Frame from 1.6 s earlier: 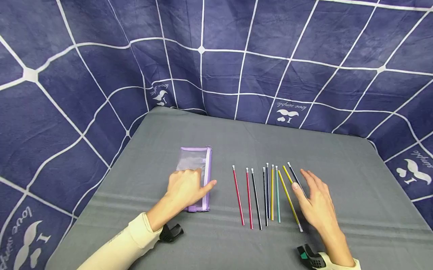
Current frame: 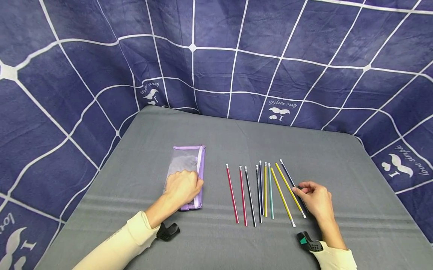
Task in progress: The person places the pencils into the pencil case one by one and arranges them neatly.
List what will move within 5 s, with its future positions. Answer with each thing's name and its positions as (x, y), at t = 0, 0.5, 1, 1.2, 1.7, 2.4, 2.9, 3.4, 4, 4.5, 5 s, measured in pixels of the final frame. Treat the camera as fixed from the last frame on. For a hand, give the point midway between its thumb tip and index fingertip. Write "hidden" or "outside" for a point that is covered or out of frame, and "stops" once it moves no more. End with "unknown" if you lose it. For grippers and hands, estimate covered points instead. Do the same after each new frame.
dark blue pencil: (294, 185) (294, 185) (296, 186) (297, 186) (299, 185) (297, 181) (291, 181) (284, 180) (273, 177) (264, 174) (253, 172)
right hand: (297, 190) (297, 192) (299, 193) (300, 194) (301, 192) (299, 188) (292, 189) (286, 188) (273, 184) (265, 182) (254, 180)

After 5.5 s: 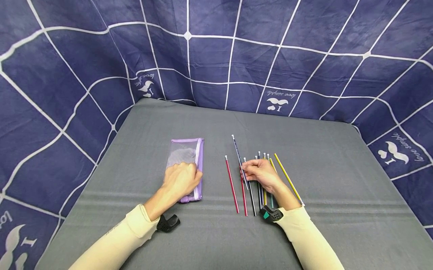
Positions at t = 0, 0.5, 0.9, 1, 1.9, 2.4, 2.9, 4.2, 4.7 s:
dark blue pencil: (240, 162) (227, 161) (220, 162) (217, 162) (203, 166) (198, 167) (191, 169) (175, 168) (175, 168)
right hand: (241, 170) (227, 168) (219, 169) (216, 170) (201, 173) (198, 173) (194, 170) (212, 169) (224, 167)

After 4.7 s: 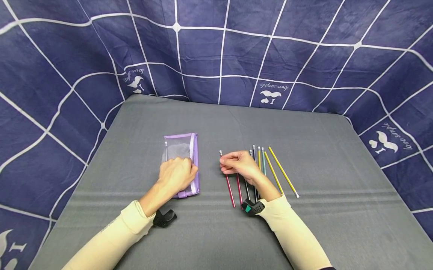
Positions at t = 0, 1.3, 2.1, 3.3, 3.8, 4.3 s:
right hand: (218, 162) (249, 161) (271, 158) (280, 165) stops

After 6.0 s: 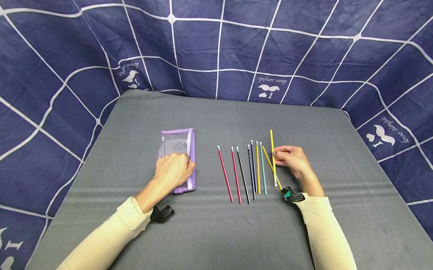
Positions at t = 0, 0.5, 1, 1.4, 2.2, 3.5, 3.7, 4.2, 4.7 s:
yellow pencil: (273, 157) (266, 155) (258, 155) (250, 155) (231, 157) (208, 157) (205, 155) (197, 156) (194, 158)
right hand: (273, 154) (266, 152) (257, 151) (248, 151) (229, 154) (204, 153) (202, 152) (194, 152) (191, 153)

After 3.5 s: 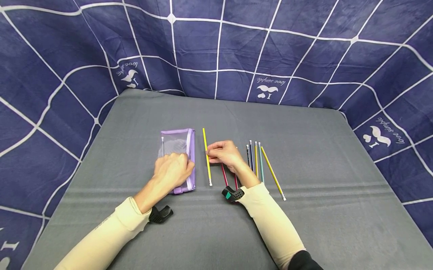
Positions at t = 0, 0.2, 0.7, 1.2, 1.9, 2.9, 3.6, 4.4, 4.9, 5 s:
yellow pencil: (207, 157) (204, 155) (197, 156) (194, 158) (186, 161) (187, 160) (177, 160) stops
right hand: (204, 153) (201, 152) (193, 152) (190, 153) (188, 152) (193, 172) (185, 166) (197, 164) (210, 163) (213, 163)

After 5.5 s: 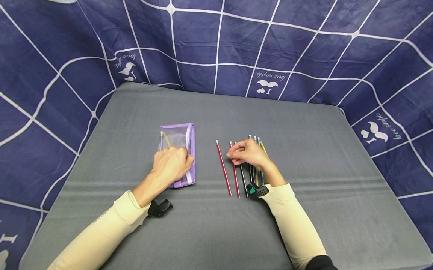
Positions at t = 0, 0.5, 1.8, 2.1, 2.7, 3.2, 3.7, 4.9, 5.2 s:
yellow pencil: (272, 168) (272, 168) (272, 168) (272, 168) (272, 168) (273, 167) (273, 165) (266, 156) (261, 154)
right hand: (225, 156) (236, 154) (268, 156) (268, 159) (268, 162) (269, 162) (270, 159) (264, 150) (259, 148)

